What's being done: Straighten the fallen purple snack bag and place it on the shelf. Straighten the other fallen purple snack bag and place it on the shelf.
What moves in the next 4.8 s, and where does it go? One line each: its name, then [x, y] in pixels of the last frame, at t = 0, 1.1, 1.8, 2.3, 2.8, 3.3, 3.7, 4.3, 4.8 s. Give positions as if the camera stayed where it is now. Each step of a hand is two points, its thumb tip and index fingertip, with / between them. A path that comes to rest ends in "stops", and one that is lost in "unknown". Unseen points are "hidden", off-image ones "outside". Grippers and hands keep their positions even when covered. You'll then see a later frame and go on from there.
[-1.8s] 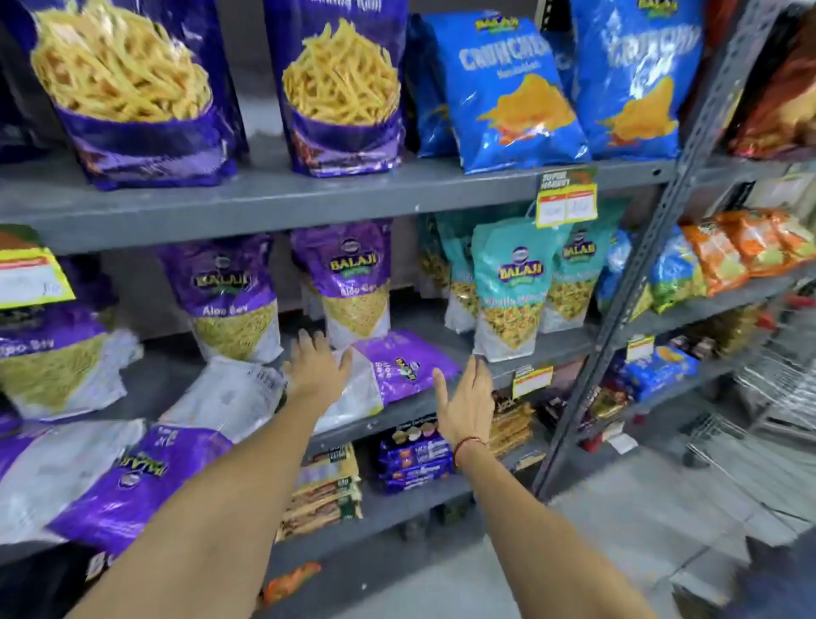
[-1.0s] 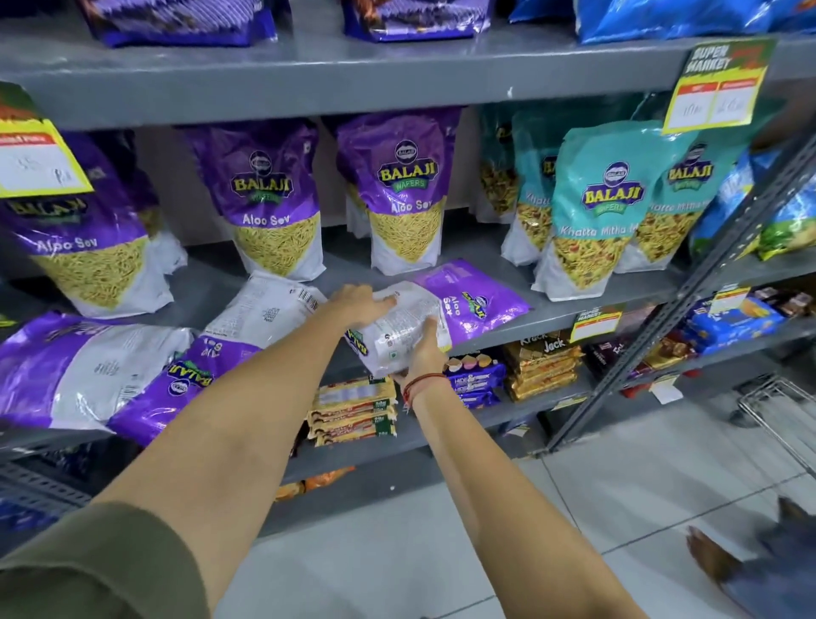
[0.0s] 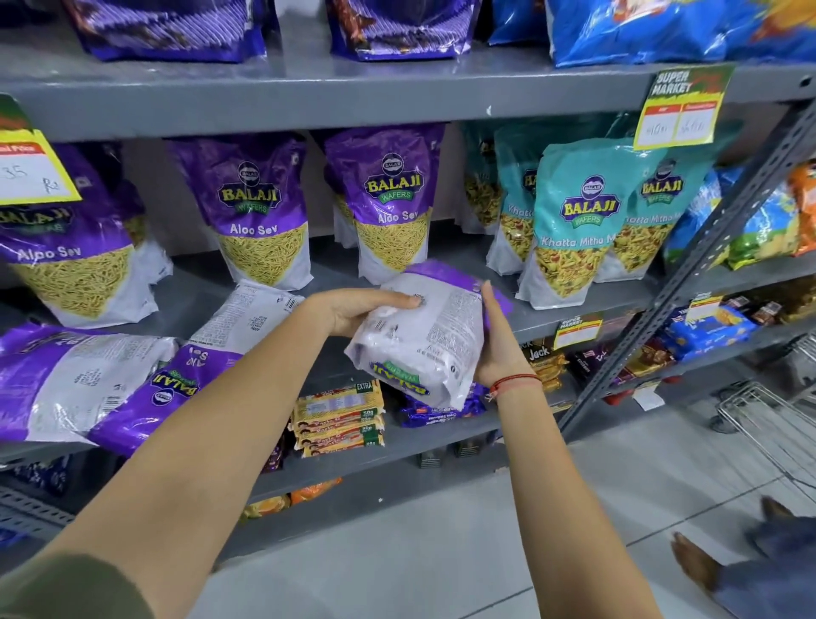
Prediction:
purple Balaji Aloo Sev bag: [427, 329] [410, 240] [405, 240] [406, 245] [391, 230] [407, 235] [414, 244] [419, 234] [419, 234]
purple Balaji Aloo Sev bag: [198, 364] [198, 364] [198, 364] [198, 364] [198, 364] [198, 364] [198, 364] [198, 364] [211, 385]
left hand: [419, 313]/[426, 316] [373, 183]/[371, 178] [394, 328]/[379, 309] [437, 316]/[384, 286] [375, 308]/[353, 297] [400, 301]/[376, 298] [405, 308]/[378, 308] [313, 360]/[309, 364] [271, 361]/[271, 391]
right hand: [479, 282]/[433, 295] [448, 203]/[450, 188] [434, 246]/[433, 244] [415, 279]/[422, 275] [425, 270]/[455, 249] [421, 268]/[429, 261] [426, 285]/[439, 280] [315, 312]/[324, 303] [282, 311]/[300, 301]

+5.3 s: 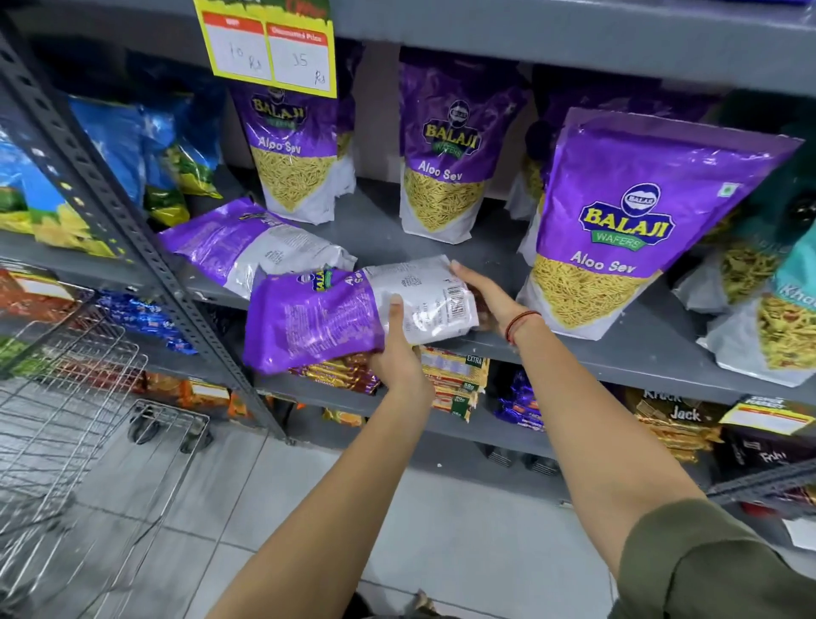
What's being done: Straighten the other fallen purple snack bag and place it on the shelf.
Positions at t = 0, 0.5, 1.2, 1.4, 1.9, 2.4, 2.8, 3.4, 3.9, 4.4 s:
purple Balaji Aloo Sev bag: [361, 310] [352, 293] [416, 283] [402, 275] [417, 179] [413, 190] [418, 194] [423, 199] [426, 187] [428, 202]
left hand: [404, 294]/[388, 323] [380, 292]/[390, 289] [383, 221]/[411, 265] [391, 219]/[404, 255] [387, 147]/[394, 158] [363, 124]/[371, 131] [404, 276]/[392, 261] [440, 265]/[414, 248] [393, 251]/[387, 230] [399, 244]/[403, 219]
right hand: [447, 270]/[442, 296] [450, 208]/[429, 260] [428, 214]/[413, 260] [425, 228]/[410, 240] [436, 166]/[448, 157] [470, 145]/[478, 136] [441, 216]/[444, 208] [447, 226]/[446, 226] [450, 216]/[462, 209] [456, 220]/[463, 241]

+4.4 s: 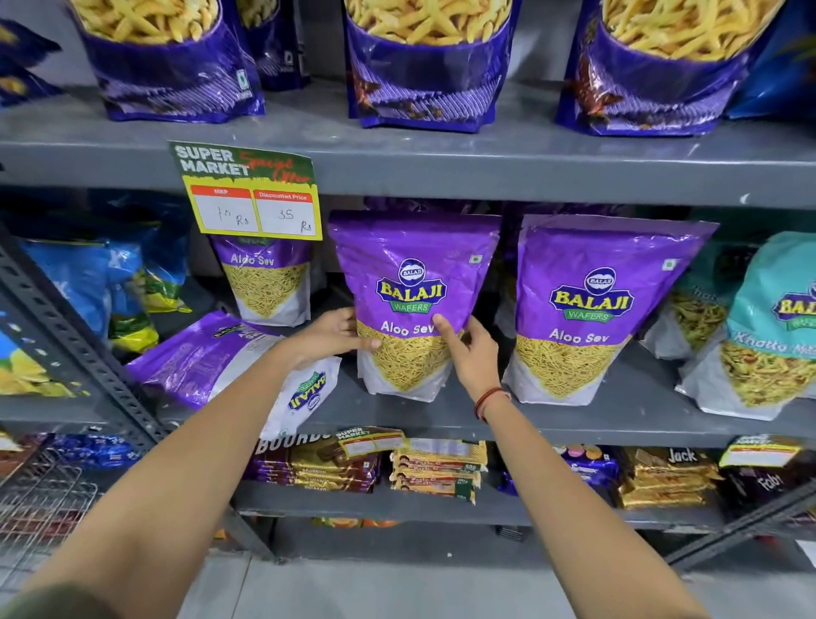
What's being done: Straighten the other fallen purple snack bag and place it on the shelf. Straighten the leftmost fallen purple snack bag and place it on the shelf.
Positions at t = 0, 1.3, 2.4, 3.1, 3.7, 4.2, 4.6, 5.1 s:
purple Balaji Aloo Sev bag: [229, 370] [239, 372] [235, 346] [228, 304] [244, 303] [235, 291] [236, 302] [227, 307]
left hand: [386, 346]/[386, 318] [241, 359]/[192, 412] [171, 327]/[204, 333] [241, 350]/[209, 340] [270, 360]/[245, 340] [203, 356]/[188, 336] [179, 351]/[200, 342] [109, 250]/[145, 250]
right hand: [438, 316]/[446, 333] [283, 347]/[321, 335] [246, 308]/[241, 307] [257, 249]/[270, 252] [250, 277]/[271, 286] [248, 328]/[271, 309] [237, 345]/[265, 327] [273, 252]/[270, 246]

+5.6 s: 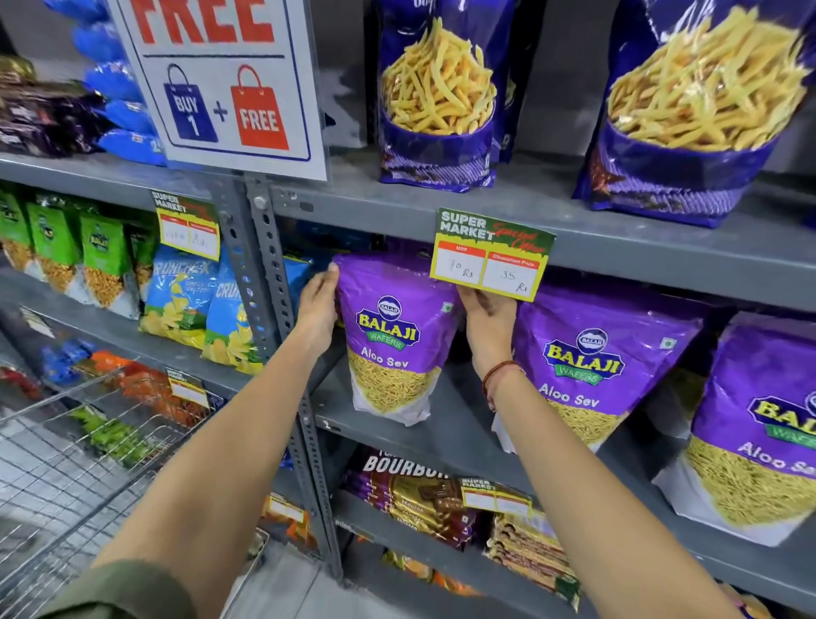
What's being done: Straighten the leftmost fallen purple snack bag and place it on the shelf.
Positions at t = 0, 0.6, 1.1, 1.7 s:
purple Balaji Aloo Sev bag: [589, 364] [589, 364] [566, 368] [550, 365]
left hand: [337, 264]/[346, 275] [488, 412]/[471, 391] [537, 421]/[516, 388] [686, 490]/[652, 433]
right hand: [457, 284]/[464, 273] [562, 428]/[585, 442] [559, 425]/[587, 409] [776, 479]/outside

